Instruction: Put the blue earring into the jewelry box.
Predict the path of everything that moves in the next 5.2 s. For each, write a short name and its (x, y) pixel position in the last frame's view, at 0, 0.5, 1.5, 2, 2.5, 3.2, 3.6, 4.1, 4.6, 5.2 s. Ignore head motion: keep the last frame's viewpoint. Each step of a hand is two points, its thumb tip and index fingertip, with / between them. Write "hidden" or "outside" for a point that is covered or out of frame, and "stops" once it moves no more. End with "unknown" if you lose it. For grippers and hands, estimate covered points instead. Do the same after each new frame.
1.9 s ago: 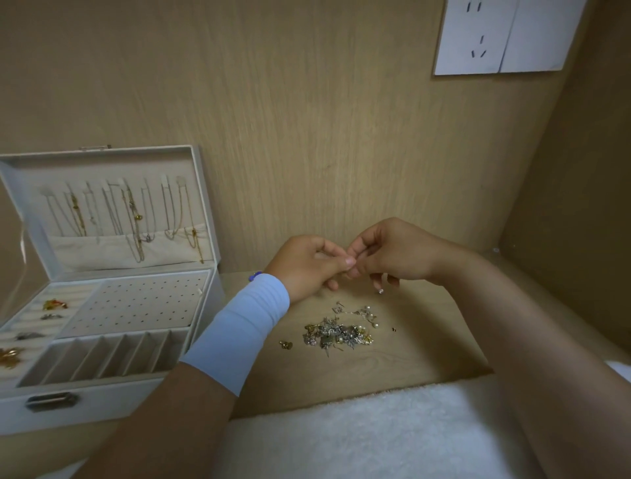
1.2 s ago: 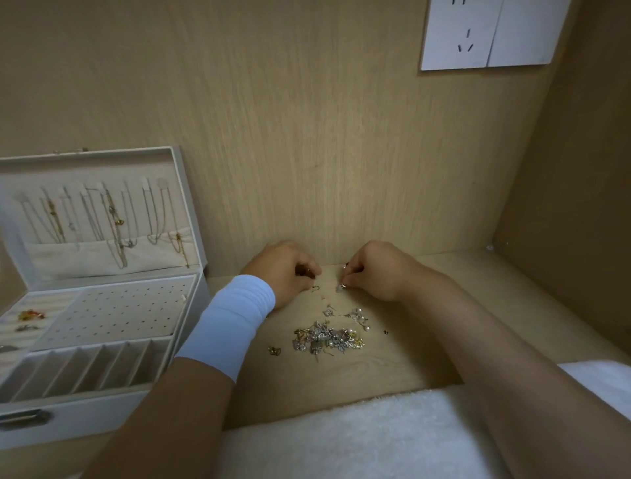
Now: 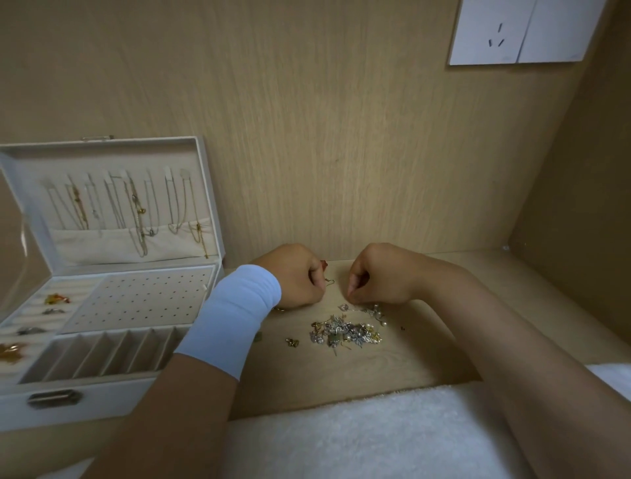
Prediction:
silver heart earring: hidden hidden hidden hidden hidden (344, 312) (343, 270) (341, 284) (333, 270) hidden
ornate silver earring: hidden hidden hidden hidden hidden (343, 315) (341, 272) (338, 285) (326, 276) (328, 272)
left hand: (320, 288)/(322, 293) (317, 315)/(324, 321) (300, 377)/(308, 370) (328, 324)/(336, 317) (341, 320)/(346, 311) (342, 301)/(345, 301) (336, 262)/(339, 268) (331, 267)/(336, 278) (329, 258)/(333, 267) (327, 258)/(333, 270)
right hand: (351, 297)/(352, 301) (328, 348)/(325, 338) (338, 363)/(326, 355) (360, 335)/(349, 324) (367, 307)/(360, 304) (359, 307)/(350, 300) (348, 287)/(338, 270) (362, 291)/(345, 286) (350, 293)/(338, 274) (354, 279)/(339, 279)

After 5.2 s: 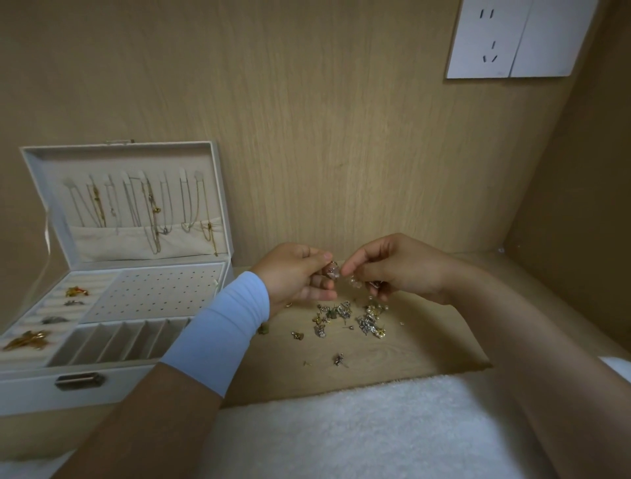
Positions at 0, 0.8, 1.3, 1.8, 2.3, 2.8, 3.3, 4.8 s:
silver heart earring: hidden hidden (373, 296) (376, 247) (375, 235) (315, 256) hidden (271, 361)
ornate silver earring: (332, 270) (329, 335) stops
left hand: (332, 256)/(336, 268) (342, 319)/(343, 317) (352, 307)/(352, 306) (348, 303)/(346, 301) (374, 242)/(375, 234) (319, 259)/(312, 258) (294, 357)/(299, 355) (345, 288)/(344, 272)
right hand: (356, 277)/(342, 277) (379, 296)/(354, 281) (377, 293)/(361, 275) (383, 250)/(377, 227) (379, 234)/(382, 213) (354, 267)/(342, 265) (336, 291)/(327, 291) (349, 275)/(343, 275)

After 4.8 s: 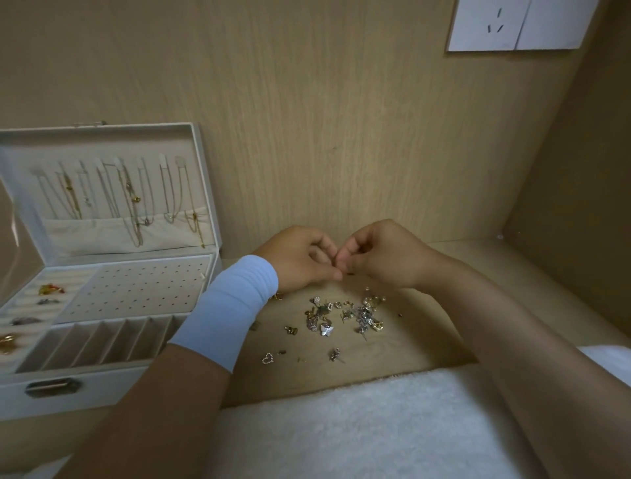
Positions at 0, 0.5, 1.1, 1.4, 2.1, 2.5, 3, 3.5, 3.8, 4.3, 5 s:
silver heart earring: hidden (299, 286) (273, 362) stops
left hand: (340, 279)/(339, 262) (301, 286)/(299, 284) (281, 356)/(282, 351) (299, 289)/(310, 284) (328, 288)/(331, 285) (313, 287)/(316, 289) (313, 286)/(320, 283) (311, 293)/(315, 281) (314, 287)/(316, 285) (320, 287)/(319, 284) (315, 307)/(324, 300)
right hand: (345, 265)/(338, 266) (308, 266)/(310, 276) (315, 296)/(306, 297) (325, 274)/(325, 279) (336, 289)/(331, 290) (340, 301)/(337, 299) (337, 266)/(332, 270) (322, 286)/(321, 282) (325, 288)/(319, 280) (325, 283)/(321, 281) (344, 274)/(335, 277)

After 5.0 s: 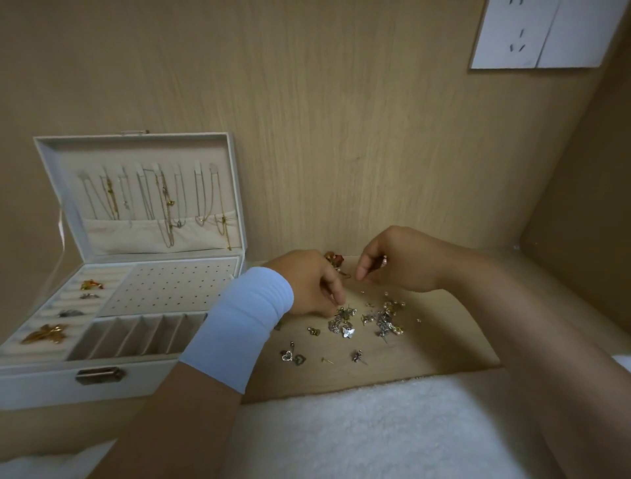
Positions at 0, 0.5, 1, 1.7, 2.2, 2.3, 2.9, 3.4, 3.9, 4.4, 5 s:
gold earring with pearls: hidden (382, 307) (395, 259) (388, 270) (378, 261) (379, 267) (375, 253) (400, 257) (385, 290) hidden hidden
left hand: (337, 309)/(345, 303) (338, 301)/(340, 301) (398, 305)/(402, 302) (387, 290)/(389, 287) (348, 251)/(351, 250) (351, 252)/(356, 253) (349, 252)/(354, 248) (388, 286)/(396, 280) (382, 295)/(382, 282) (388, 292)/(390, 283) (377, 336)/(373, 327)
right hand: (364, 279)/(356, 281) (388, 309)/(377, 303) (394, 260)/(391, 262) (389, 264)/(391, 271) (382, 269)/(382, 277) (385, 259)/(383, 268) (383, 244)/(380, 251) (408, 261)/(405, 260) (387, 280)/(381, 280) (397, 274)/(390, 271) (390, 339)/(378, 329)

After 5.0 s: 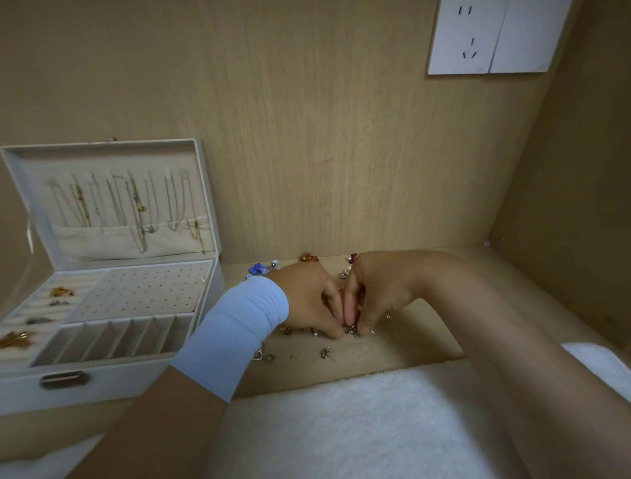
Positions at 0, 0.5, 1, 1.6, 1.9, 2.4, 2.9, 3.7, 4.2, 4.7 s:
silver star earring: (352, 330) (330, 296) (329, 321) (328, 355) stops
silver crystal earring: hidden hidden hidden hidden hidden hidden (369, 325) (356, 334) (343, 273) (319, 296)
left hand: (345, 333)/(343, 324) (330, 311)/(326, 297) (301, 328)/(304, 320) (324, 363)/(323, 352) (300, 314)/(303, 307) (342, 306)/(348, 302) (367, 321)/(370, 313) (321, 275)/(325, 263) (333, 285)/(336, 286) (313, 296)/(318, 289)
right hand: (358, 335)/(347, 326) (324, 297)/(327, 299) (315, 362)/(314, 352) (326, 349)/(327, 345) (344, 316)/(337, 312) (367, 334)/(350, 324) (382, 313)/(374, 306) (355, 337)/(368, 328) (349, 274)/(344, 271) (338, 290)/(327, 286)

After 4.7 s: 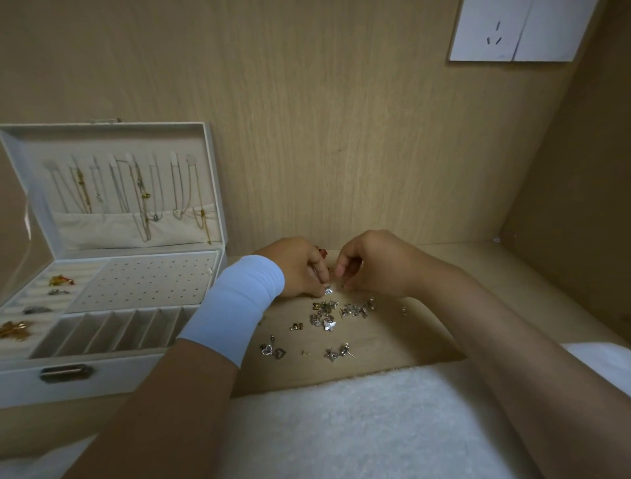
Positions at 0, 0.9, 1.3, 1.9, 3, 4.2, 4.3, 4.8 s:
left hand: (323, 290)/(328, 283) (322, 287)/(323, 280) (303, 290)/(314, 287) (332, 269)/(329, 264) (375, 270)/(376, 263) (373, 270)/(380, 264) (345, 261)/(353, 257) (306, 329)/(305, 318)
right hand: (349, 284)/(338, 280) (343, 278)/(340, 278) (331, 303)/(330, 300) (333, 260)/(333, 252) (403, 271)/(395, 270) (400, 265)/(383, 267) (375, 259)/(361, 262) (307, 302)/(314, 303)

